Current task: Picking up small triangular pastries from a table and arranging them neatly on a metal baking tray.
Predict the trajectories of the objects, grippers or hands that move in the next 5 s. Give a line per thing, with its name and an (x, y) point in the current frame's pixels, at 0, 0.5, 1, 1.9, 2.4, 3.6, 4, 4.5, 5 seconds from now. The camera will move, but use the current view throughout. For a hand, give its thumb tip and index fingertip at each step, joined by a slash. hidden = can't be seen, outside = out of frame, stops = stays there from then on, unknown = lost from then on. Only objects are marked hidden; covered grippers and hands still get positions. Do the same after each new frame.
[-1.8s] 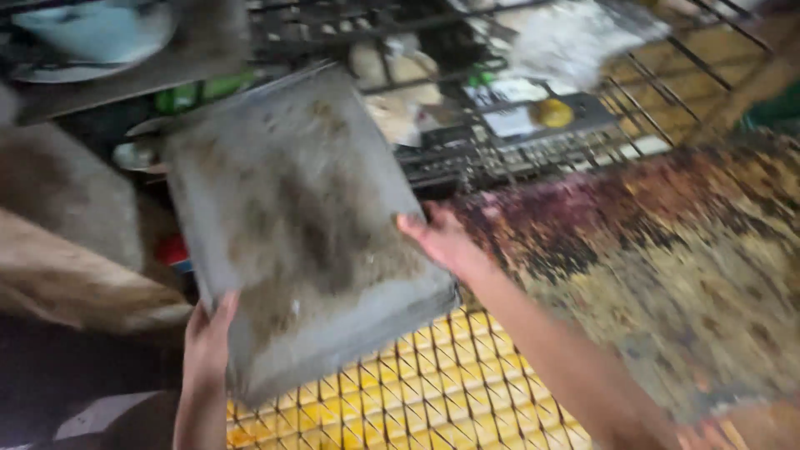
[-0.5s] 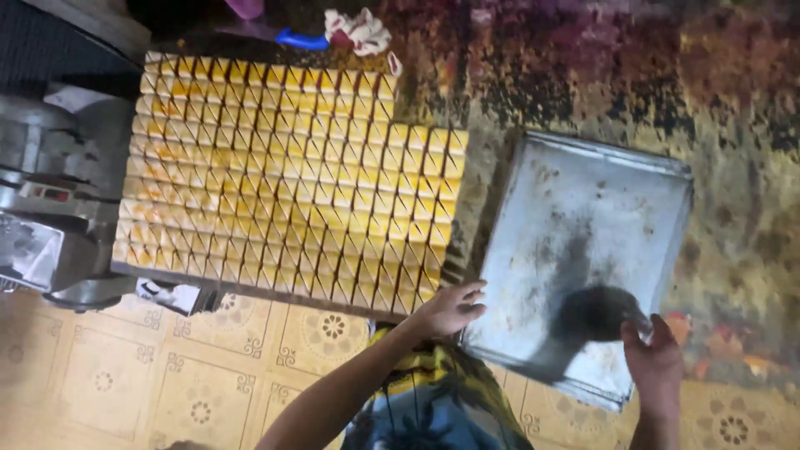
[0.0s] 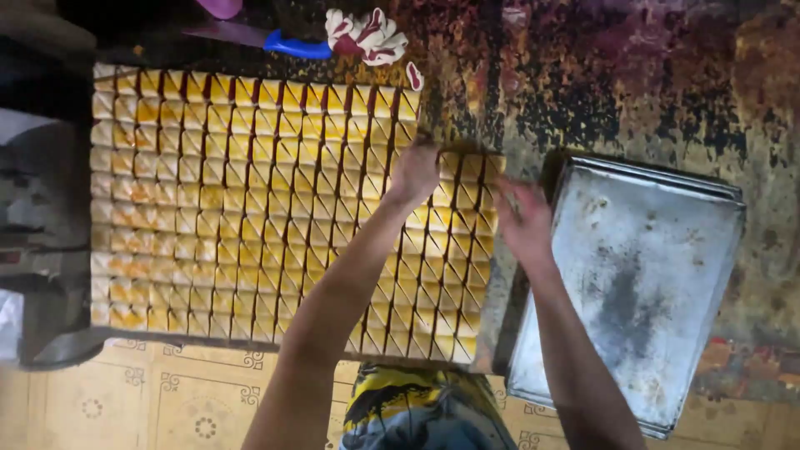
triangular pastry: hidden hidden (576, 210) (591, 192) stops
triangular pastry: hidden hidden hidden (623, 227) (643, 202) stops
triangular pastry: hidden hidden hidden hidden (665, 228) (668, 209) stops
triangular pastry: hidden hidden hidden hidden (618, 229) (695, 210) stops
triangular pastry: hidden (474, 170) (521, 222) (590, 224) (615, 239) (718, 222) stops
triangular pastry: hidden hidden hidden hidden hidden hidden hidden (481, 195) (531, 251)
left hand: (442, 168)/(444, 156) (470, 177)/(460, 154) (541, 229)/(531, 200) (628, 238)/(627, 213) (656, 238)/(649, 212) (629, 244)/(630, 230) (435, 185)/(441, 180) (488, 208)/(485, 191) (552, 255)/(541, 235)
right hand: (494, 200)/(497, 182) (489, 170)/(486, 136) (591, 211)/(586, 203) (640, 224)/(647, 214) (676, 232)/(683, 223) (742, 238)/(761, 228) (503, 208)/(507, 189) (499, 211)/(509, 197) (589, 225)/(602, 217)

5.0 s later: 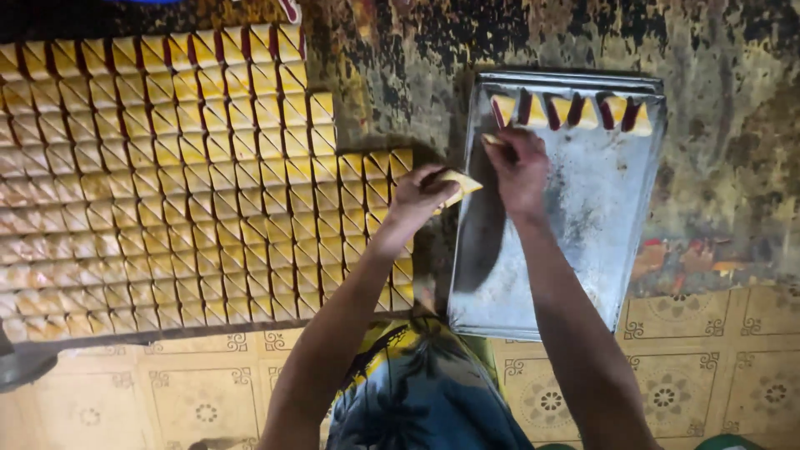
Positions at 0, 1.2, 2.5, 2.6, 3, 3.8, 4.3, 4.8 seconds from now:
triangular pastry: hidden (557, 184) (569, 158) stops
triangular pastry: hidden (533, 182) (595, 154) stops
triangular pastry: (458, 185) (529, 195) (620, 160) stops
triangular pastry: hidden hidden hidden hidden (364, 172) (458, 217) (482, 215) (510, 216)
left hand: (462, 184)/(451, 165) (549, 195)/(550, 172) (406, 176)/(415, 169) (355, 168)/(362, 159) (357, 179)/(350, 167) (462, 222)/(455, 203) (503, 231)/(495, 206) (532, 234)/(534, 213)
right hand: (492, 143)/(504, 132) (561, 188)/(573, 173) (593, 198)/(597, 187) (501, 205)/(498, 194) (352, 162)/(352, 149) (492, 191)/(498, 175) (518, 197)/(527, 182) (555, 211)/(565, 194)

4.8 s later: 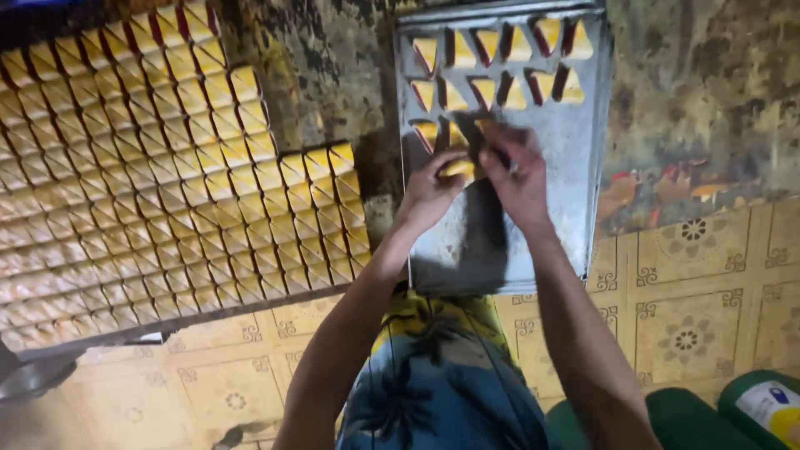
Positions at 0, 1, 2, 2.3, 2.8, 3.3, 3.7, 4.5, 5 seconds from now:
triangular pastry: (458, 169) (539, 156) (563, 133) stops
triangular pastry: hidden hidden (321, 164) (354, 194) (405, 214) (427, 213) (445, 217) (493, 223) (561, 168)
left hand: (468, 182)/(467, 160) (548, 164)/(542, 132) (300, 191)/(289, 164) (337, 215)/(330, 183) (400, 226)/(396, 204) (436, 234)/(429, 208) (456, 230)/(445, 210) (508, 229)/(496, 193) (534, 222)/(527, 183)
right hand: (482, 153)/(489, 132) (554, 165)/(559, 158) (309, 168)/(309, 141) (348, 207)/(351, 182) (416, 195)/(420, 177) (453, 196)/(459, 175) (486, 181)/(487, 169) (546, 189)/(551, 180) (568, 183)/(582, 172)

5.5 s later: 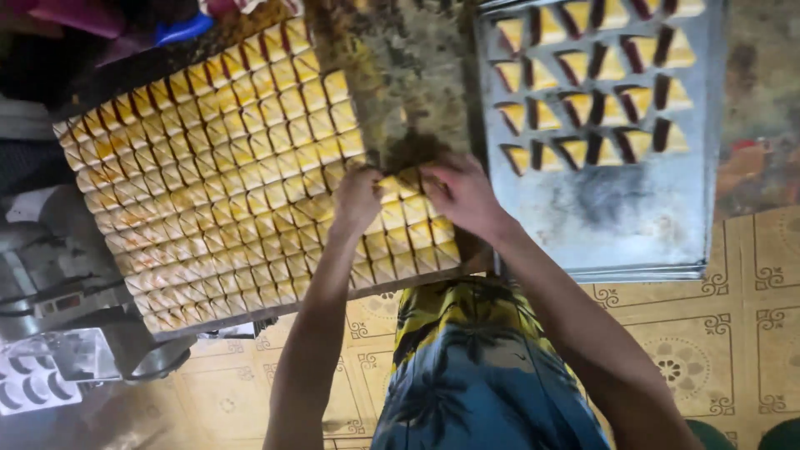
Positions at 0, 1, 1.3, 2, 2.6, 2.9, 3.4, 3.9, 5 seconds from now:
triangular pastry: hidden (517, 197) (535, 188) stops
triangular pastry: hidden hidden (536, 233) (557, 199) (568, 188) stops
triangular pastry: hidden hidden hidden hidden (590, 195) (589, 174) stops
triangular pastry: hidden hidden hidden hidden hidden hidden (594, 233) (614, 168) (614, 168)
triangular pastry: hidden hidden hidden hidden hidden hidden hidden (611, 225) (634, 147)
triangular pastry: (398, 185) (486, 232) (512, 229) (500, 223) (543, 232) (557, 224) (557, 231) (589, 224) (673, 142)
left hand: (383, 188)/(383, 177) (486, 242)/(479, 220) (526, 243)/(521, 216) (515, 240)/(503, 217) (571, 244)/(563, 222) (585, 237)/(573, 212) (591, 243)/(589, 223) (619, 239)/(614, 209) (385, 217)/(388, 209)
right hand: (428, 187)/(424, 173) (519, 202)/(527, 189) (539, 229)/(543, 219) (551, 204)/(558, 193) (589, 204)/(598, 183) (622, 210)/(621, 204) (599, 236)/(604, 227) (637, 225)/(646, 202) (491, 234)/(490, 223)

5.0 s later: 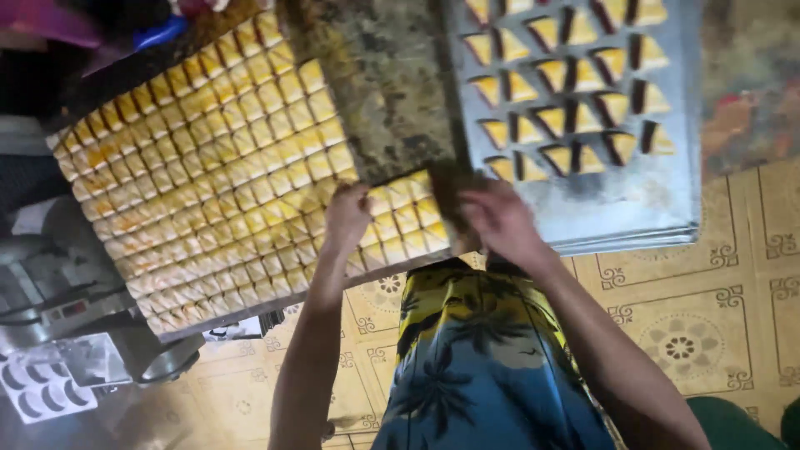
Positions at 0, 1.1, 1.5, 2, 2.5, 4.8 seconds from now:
metal baking tray: (578, 100) (578, 100) (578, 100) (578, 100) (578, 100) (617, 66)
handful of triangular pastries: (400, 190) (470, 255) (496, 248) (525, 253) (553, 240) hidden
left hand: (369, 200)/(371, 192) (468, 258)/(461, 239) (503, 254)/(489, 231) (539, 261)/(523, 236) (570, 255)/(558, 230) (516, 193)/(516, 193)
right hand: (470, 206)/(469, 194) (498, 220)/(504, 207) (530, 230)/(528, 224) (563, 230)/(563, 223) (604, 219)/(610, 203) unknown

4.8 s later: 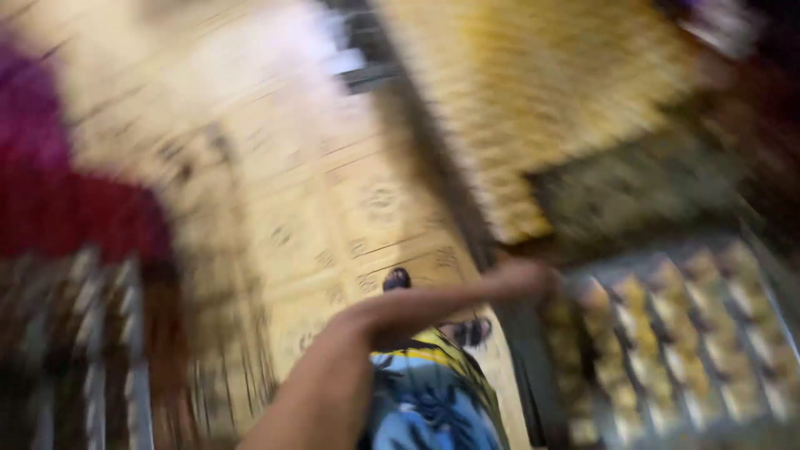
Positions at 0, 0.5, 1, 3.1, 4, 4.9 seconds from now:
metal baking tray: (669, 356) (496, 266) (302, 248) hidden hidden hidden
handful of triangular pastries: hidden hidden hidden hidden (514, 189) (628, 235)
left hand: (545, 289)/(543, 289) (397, 297)/(407, 291) (206, 337)/(223, 338) (255, 336)/(261, 332) (505, 173)/(515, 174) (621, 239)/(628, 223)

